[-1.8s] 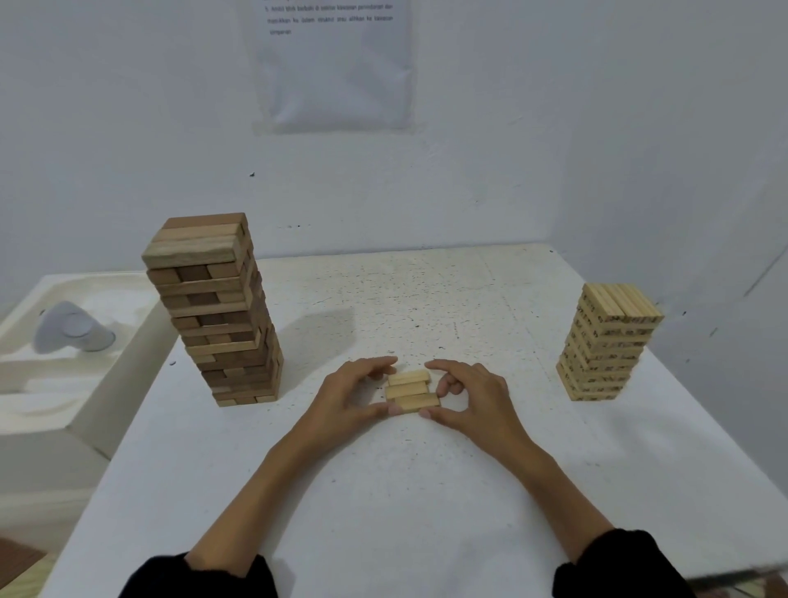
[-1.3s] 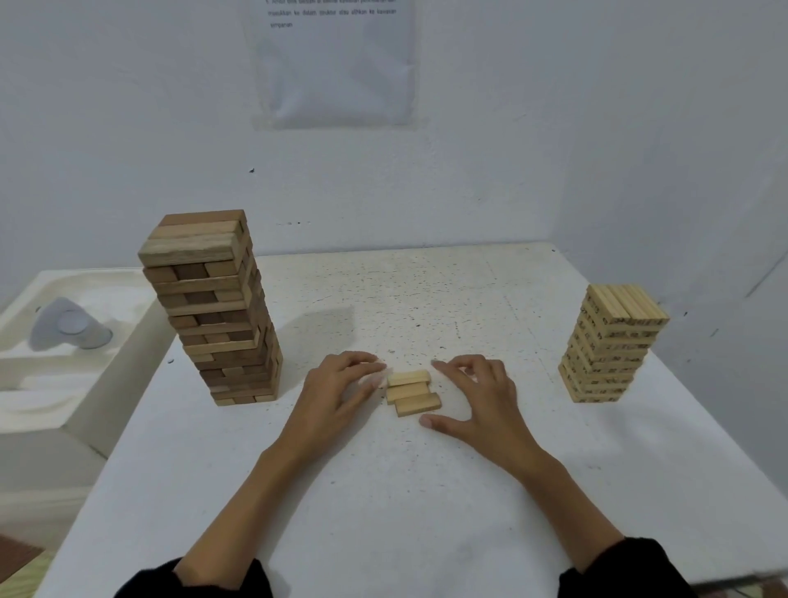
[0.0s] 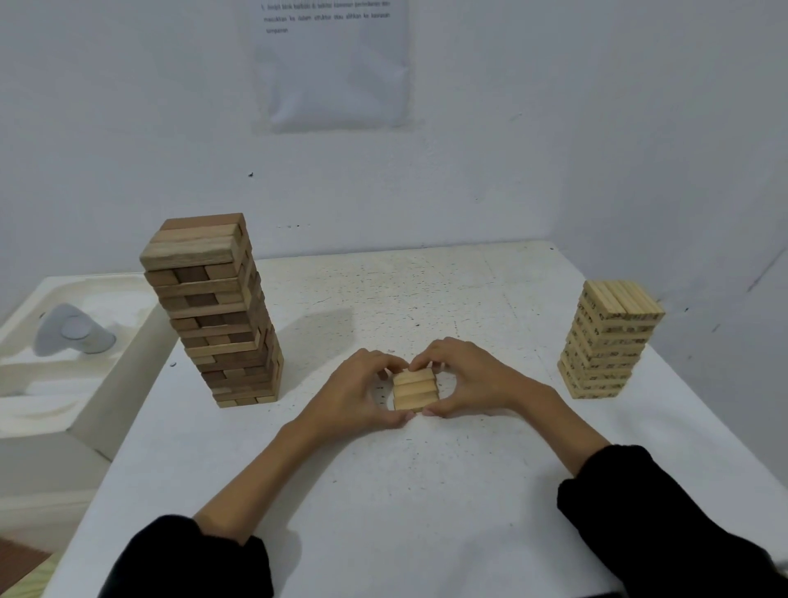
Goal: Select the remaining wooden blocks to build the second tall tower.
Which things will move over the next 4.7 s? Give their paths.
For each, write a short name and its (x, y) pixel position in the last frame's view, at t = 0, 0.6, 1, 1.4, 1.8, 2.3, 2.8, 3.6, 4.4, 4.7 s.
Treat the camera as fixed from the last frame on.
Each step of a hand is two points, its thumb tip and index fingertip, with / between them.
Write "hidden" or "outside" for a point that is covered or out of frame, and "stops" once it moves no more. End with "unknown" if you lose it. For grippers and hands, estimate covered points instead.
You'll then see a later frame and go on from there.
three light wooden blocks: (415, 390) (471, 299) (638, 232) (620, 282) (618, 289) (619, 291) (612, 293) (582, 281) (437, 225) (418, 219)
small light printed block tower: (609, 342) (609, 342) (609, 342) (609, 342) (609, 342) (609, 342) (609, 342) (579, 327) (440, 262) (422, 256)
left hand: (414, 416)/(413, 366) (470, 328)/(463, 284) (631, 262)/(621, 220) (625, 308)/(616, 254) (634, 314)/(622, 250) (638, 317)/(624, 250) (543, 306)/(542, 308) (537, 324)/(589, 327) (403, 260)/(445, 267) (389, 254)/(430, 260)
right hand: (420, 413)/(407, 370) (481, 326)/(480, 285) (657, 260)/(649, 213) (634, 306)/(624, 239) (638, 308)/(619, 233) (647, 316)/(624, 238) (695, 327)/(641, 315) (610, 333)/(568, 323) (465, 262)/(436, 259) (448, 254)/(419, 252)

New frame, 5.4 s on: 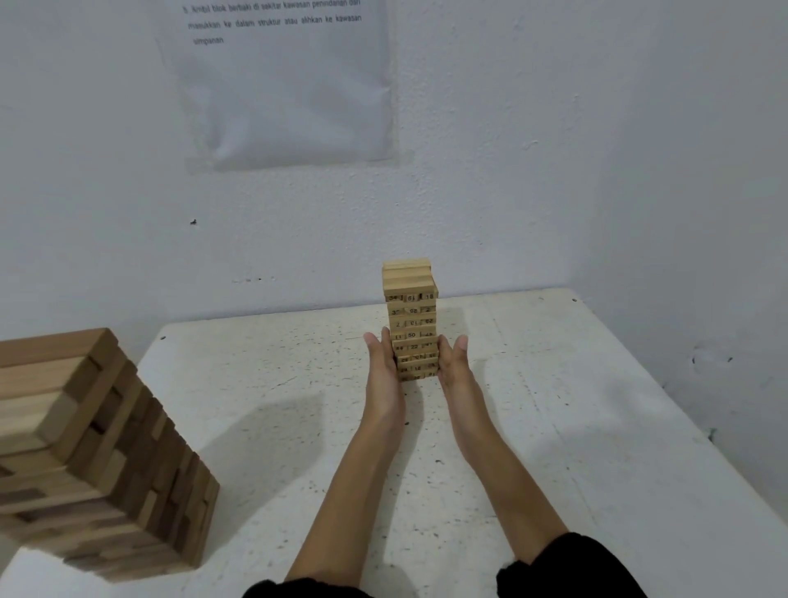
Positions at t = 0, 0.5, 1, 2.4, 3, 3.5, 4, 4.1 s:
left hand: (371, 333)/(405, 322) (372, 330)/(399, 320) (360, 323)/(373, 320) (419, 370)/(398, 315) (406, 365)/(383, 310) (411, 354)/(400, 311) (348, 321)/(366, 299) (368, 322)/(380, 301)
right hand: (457, 334)/(420, 330) (454, 337)/(425, 324) (474, 324)/(460, 312) (421, 363)/(420, 317) (424, 353)/(426, 307) (422, 348)/(424, 308) (470, 315)/(441, 299) (459, 323)/(431, 303)

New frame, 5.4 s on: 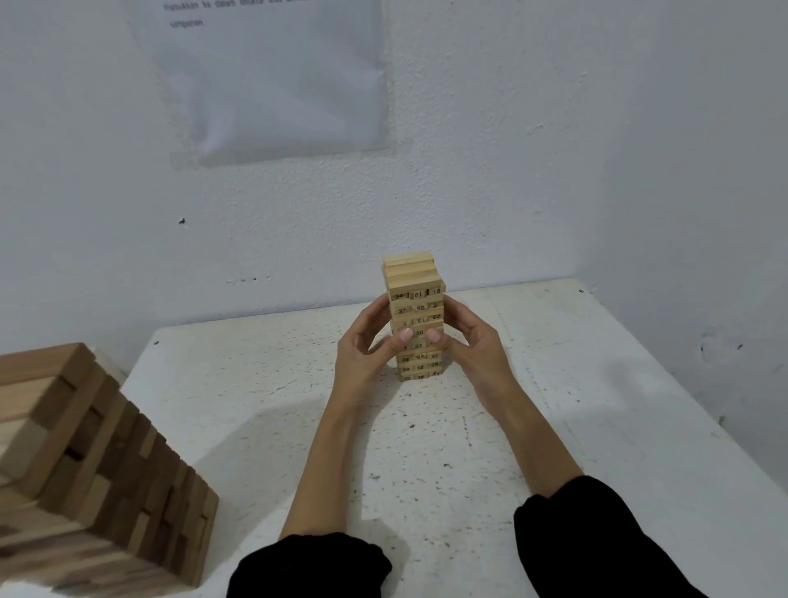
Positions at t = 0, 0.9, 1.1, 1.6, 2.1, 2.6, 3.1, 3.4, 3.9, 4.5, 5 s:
left hand: (414, 334)/(396, 296) (407, 323)/(387, 280) (406, 323)/(388, 280) (406, 314)/(386, 269) (335, 260)/(353, 247) (374, 254)/(435, 263) (379, 253)/(375, 235) (418, 293)/(387, 240) (422, 299)/(405, 267) (423, 296)/(402, 267) (418, 308)/(392, 262)
right hand: (421, 333)/(429, 294) (428, 324)/(438, 280) (428, 324)/(437, 280) (425, 314)/(437, 269) (482, 253)/(448, 244) (470, 246)/(428, 252) (460, 241)/(441, 229) (428, 296)/(425, 253) (425, 303)/(417, 265) (432, 299)/(424, 262) (431, 317)/(427, 261)

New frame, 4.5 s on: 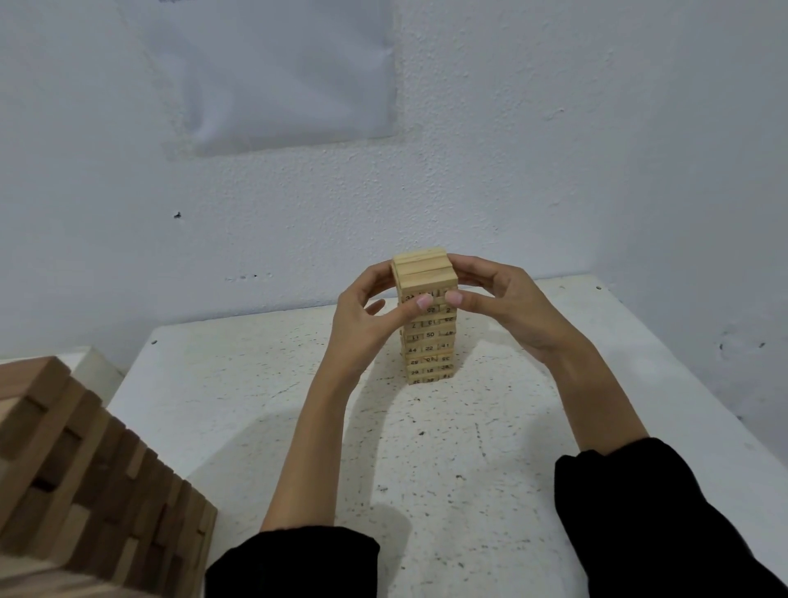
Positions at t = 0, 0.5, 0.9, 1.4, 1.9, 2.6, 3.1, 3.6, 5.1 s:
left hand: (434, 297)/(412, 265) (429, 310)/(401, 259) (414, 284)/(388, 246) (346, 313)/(375, 306) (365, 320)/(408, 306) (354, 328)/(395, 308) (355, 328)/(397, 307) (365, 326)/(403, 305) (364, 314)/(393, 289)
right hand: (444, 299)/(435, 259) (443, 319)/(438, 258) (451, 277)/(447, 245) (506, 299)/(458, 291) (493, 318)/(438, 306) (485, 323)/(441, 309) (483, 320)/(443, 310) (479, 318)/(438, 307) (489, 297)/(447, 287)

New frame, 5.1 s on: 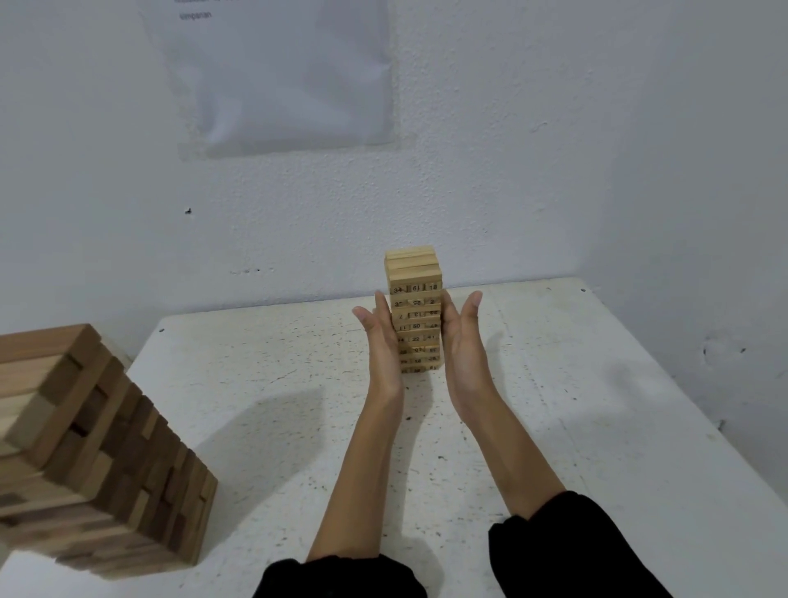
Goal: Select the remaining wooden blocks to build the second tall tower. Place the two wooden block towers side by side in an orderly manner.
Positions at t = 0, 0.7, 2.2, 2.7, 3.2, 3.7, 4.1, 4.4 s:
large brown wooden block tower: (94, 454) (94, 454) (94, 454) (94, 454) (94, 454) (124, 444) (161, 419) (219, 380)
left hand: (357, 305)/(386, 284) (351, 284)/(383, 254) (400, 445)/(399, 408) outside outside/(95, 503) (130, 587)/(120, 527) (173, 542)/(157, 493) (224, 500)/(215, 443)
right hand: (472, 292)/(436, 284) (475, 267)/(431, 256) (443, 426)/(449, 382) outside/(313, 523) outside/(198, 449) (166, 571)/(211, 456) (203, 539)/(231, 443) (255, 491)/(272, 415)

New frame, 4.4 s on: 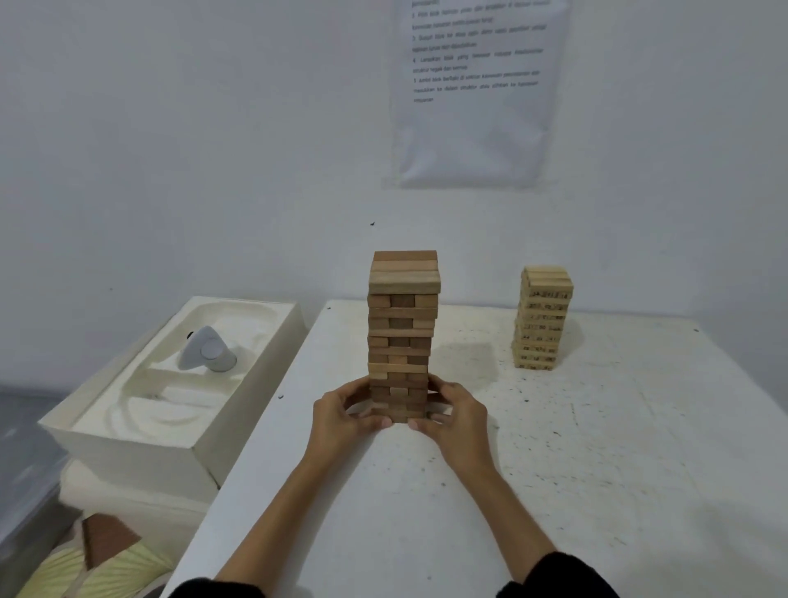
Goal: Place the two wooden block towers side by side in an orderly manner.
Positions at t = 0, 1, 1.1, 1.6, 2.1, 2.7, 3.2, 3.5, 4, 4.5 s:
large brown wooden block tower: (401, 337) (471, 295) (472, 294) stops
left hand: (389, 423)/(391, 381) (451, 373)/(448, 334) (452, 371)/(447, 331) (452, 360)/(448, 324) (426, 315)/(445, 313) (420, 305)/(438, 292) (420, 297)/(443, 291) unknown
right hand: (409, 424)/(424, 374) (469, 374)/(481, 336) (469, 372)/(481, 335) (475, 366)/(483, 331) (470, 364)/(482, 321) (504, 317)/(476, 303) (511, 307)/(476, 293) unknown

